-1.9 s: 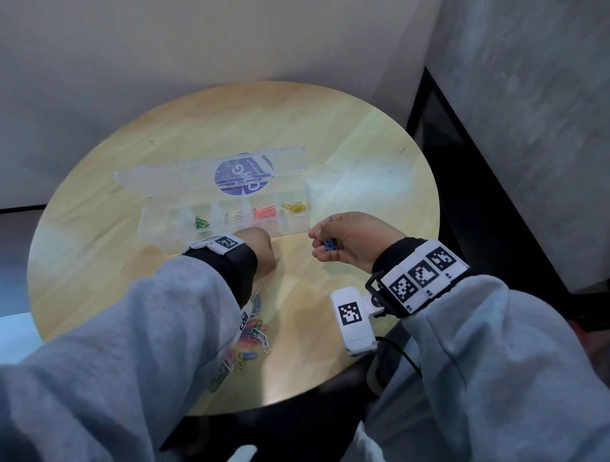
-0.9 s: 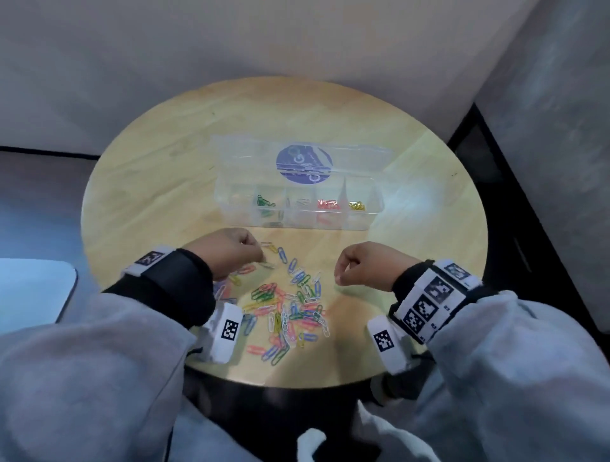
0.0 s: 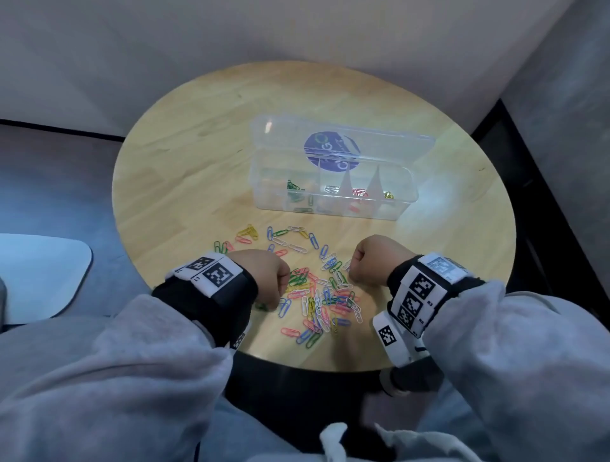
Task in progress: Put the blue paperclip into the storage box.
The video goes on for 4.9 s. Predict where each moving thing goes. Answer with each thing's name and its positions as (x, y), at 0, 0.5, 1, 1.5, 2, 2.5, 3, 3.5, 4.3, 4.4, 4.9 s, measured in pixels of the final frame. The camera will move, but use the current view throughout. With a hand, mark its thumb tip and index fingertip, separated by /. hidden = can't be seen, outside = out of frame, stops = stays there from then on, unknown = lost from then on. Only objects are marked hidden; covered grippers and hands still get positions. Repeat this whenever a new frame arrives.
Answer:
bunch of blue paperclips: hidden hidden hidden hidden hidden (379, 262) (366, 260) hidden hidden hidden hidden
bunch of blue paperclips: hidden hidden hidden hidden hidden (279, 255) (262, 237) hidden hidden hidden (272, 232)
left hand: (269, 300)/(276, 293) (287, 305)/(281, 294) (283, 301)/(283, 293) (276, 302)/(267, 295) (277, 294)/(278, 292) (293, 245)/(287, 245) (278, 225)/(272, 220) (288, 283)/(291, 282) (289, 289)/(290, 292) (297, 286)/(294, 288) (279, 226)/(277, 225)
right hand: (358, 271)/(358, 271) (357, 271)/(357, 272) (360, 263)/(358, 267) (362, 265)/(361, 270) (360, 272)/(361, 273) (364, 256)/(359, 253) (354, 253)/(348, 257) (336, 262)/(333, 259) (337, 265)/(336, 263) (335, 265)/(336, 262) (327, 272)/(323, 265)

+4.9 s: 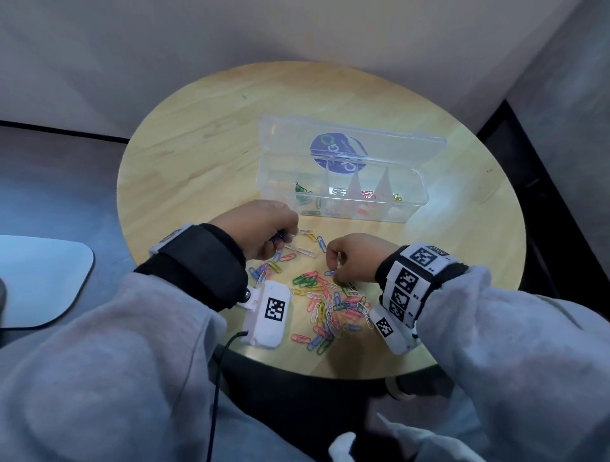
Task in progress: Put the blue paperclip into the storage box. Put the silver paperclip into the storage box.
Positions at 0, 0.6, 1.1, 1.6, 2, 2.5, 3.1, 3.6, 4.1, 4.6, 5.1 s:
bunch of blue paperclips: hidden (338, 206) (291, 175) (285, 191) stops
bunch of blue paperclips: (279, 235) (252, 186) (273, 194) stops
bunch of silver paperclips: hidden hidden hidden hidden hidden hidden (309, 242) (333, 240) hidden hidden hidden
left hand: (288, 230)/(288, 230) (261, 155)/(267, 161) (248, 111)/(283, 133) (264, 181)/(260, 184) (284, 237)/(294, 232) (287, 254)/(286, 247) (262, 233)/(263, 227) (265, 277)/(254, 272) (261, 278)/(263, 274) (265, 283)/(263, 278) (281, 251)/(276, 245)
right hand: (336, 276)/(332, 269) (319, 199)/(310, 191) (297, 166)/(285, 157) (308, 198)/(298, 195) (306, 254)/(298, 224) (311, 247)/(310, 246) (321, 249)/(305, 245) (336, 248)/(335, 245) (340, 259)/(365, 247) (333, 271)/(344, 258) (334, 270)/(341, 267)

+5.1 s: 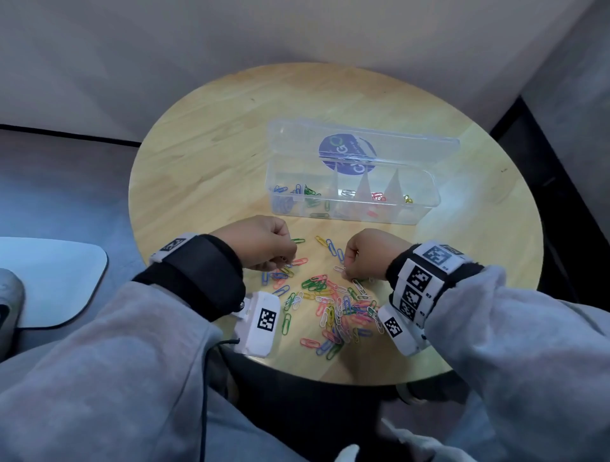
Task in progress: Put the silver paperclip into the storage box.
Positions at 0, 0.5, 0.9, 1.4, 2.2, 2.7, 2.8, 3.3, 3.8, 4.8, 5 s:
bunch of silver paperclips: hidden (358, 255) (368, 245) (357, 258) hidden hidden hidden (356, 256) (361, 268) hidden hidden
left hand: (290, 255)/(286, 249) (286, 250)/(308, 241) (298, 301)/(297, 291) (291, 301)/(294, 297) (304, 257)/(306, 245) (282, 266)/(289, 267) (288, 272)/(289, 271) (284, 293)/(286, 287) (299, 269)/(291, 260) (296, 285)/(310, 280) (298, 284)/(303, 283)
right hand: (343, 273)/(351, 271) (349, 276)/(357, 273) (363, 260)/(359, 253) (346, 273)/(345, 271) (348, 281)/(357, 277) (348, 277)/(353, 271) (348, 278)/(353, 273) (345, 272)/(351, 272) (360, 266)/(350, 268) (383, 271)/(386, 267) (380, 274)/(387, 268)

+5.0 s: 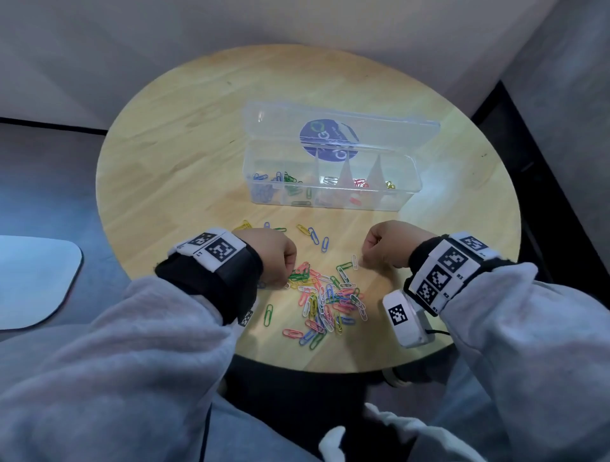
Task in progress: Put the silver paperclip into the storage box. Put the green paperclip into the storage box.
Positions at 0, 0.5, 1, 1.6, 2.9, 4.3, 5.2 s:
bunch of silver paperclips: hidden hidden (374, 208) (346, 171) (330, 181) stops
bunch of silver paperclips: hidden hidden (291, 199) (327, 182) stops
left hand: (280, 274)/(284, 273) (292, 272)/(288, 269) (300, 187)/(299, 179) (311, 106)/(331, 133) (310, 263)/(309, 257) (267, 200)/(263, 194) (293, 278)/(287, 273)
right hand: (363, 261)/(369, 255) (355, 265)/(361, 264) (365, 194)/(368, 194) (360, 158)/(346, 148) (356, 271)/(349, 270) (354, 241)/(349, 252) (340, 282)/(347, 278)

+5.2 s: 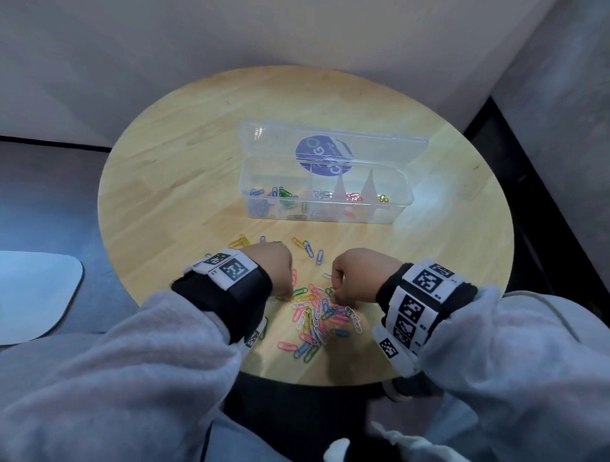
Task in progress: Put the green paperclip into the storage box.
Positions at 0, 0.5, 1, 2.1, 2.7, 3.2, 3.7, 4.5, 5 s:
bunch of green paperclips: hidden hidden (273, 246) hidden hidden hidden (234, 232) hidden hidden
left hand: (287, 291)/(282, 286) (298, 285)/(291, 282) (285, 238)/(284, 236) (230, 242)/(220, 246) (224, 265)/(204, 263) (226, 261)/(216, 262) (240, 227)/(235, 219) (243, 281)/(244, 273) (253, 291)/(254, 286)
right hand: (334, 295)/(341, 290) (334, 299)/(335, 296) (339, 286)/(343, 284) (305, 279)/(304, 277) (299, 283)/(296, 282) (307, 288)/(303, 291) (307, 259)/(311, 250) (269, 323)/(254, 323) (275, 328)/(275, 324)

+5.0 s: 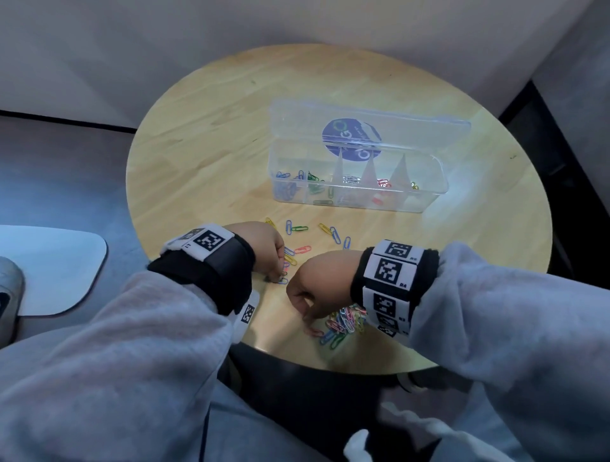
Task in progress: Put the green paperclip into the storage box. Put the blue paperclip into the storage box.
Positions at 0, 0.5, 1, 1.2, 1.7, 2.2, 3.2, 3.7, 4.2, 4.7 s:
bunch of green paperclips: hidden hidden (254, 190) (250, 187) (267, 188) (306, 168) (318, 177) stops
bunch of green paperclips: hidden hidden (343, 226) (346, 219) (353, 198) (361, 177) (324, 177) stops
blue paperclip: (289, 227) (289, 227) (289, 227) (289, 227) (289, 227) (289, 227) (289, 227) (293, 232) (296, 237) hidden
blue paperclip: (335, 235) (335, 235) (335, 235) (335, 235) (335, 235) (335, 235) (335, 235) (339, 240) (344, 247) (346, 251)
left hand: (279, 275)/(281, 271) (283, 224)/(280, 224) (266, 184)/(264, 178) (258, 179)/(282, 168) (257, 191)/(269, 169) (296, 171)/(303, 151) (295, 211)/(289, 214) (288, 228)/(285, 221) (291, 239)/(285, 237) (277, 214)/(297, 216)
right hand: (301, 313)/(302, 309) (332, 262)/(337, 255) (328, 217)/(325, 222) (305, 223)/(301, 221) (317, 243)/(315, 243) (343, 170)/(346, 162) (351, 208)/(331, 211) (345, 245)/(334, 235) (344, 246)/(346, 244) (352, 252)/(349, 250)

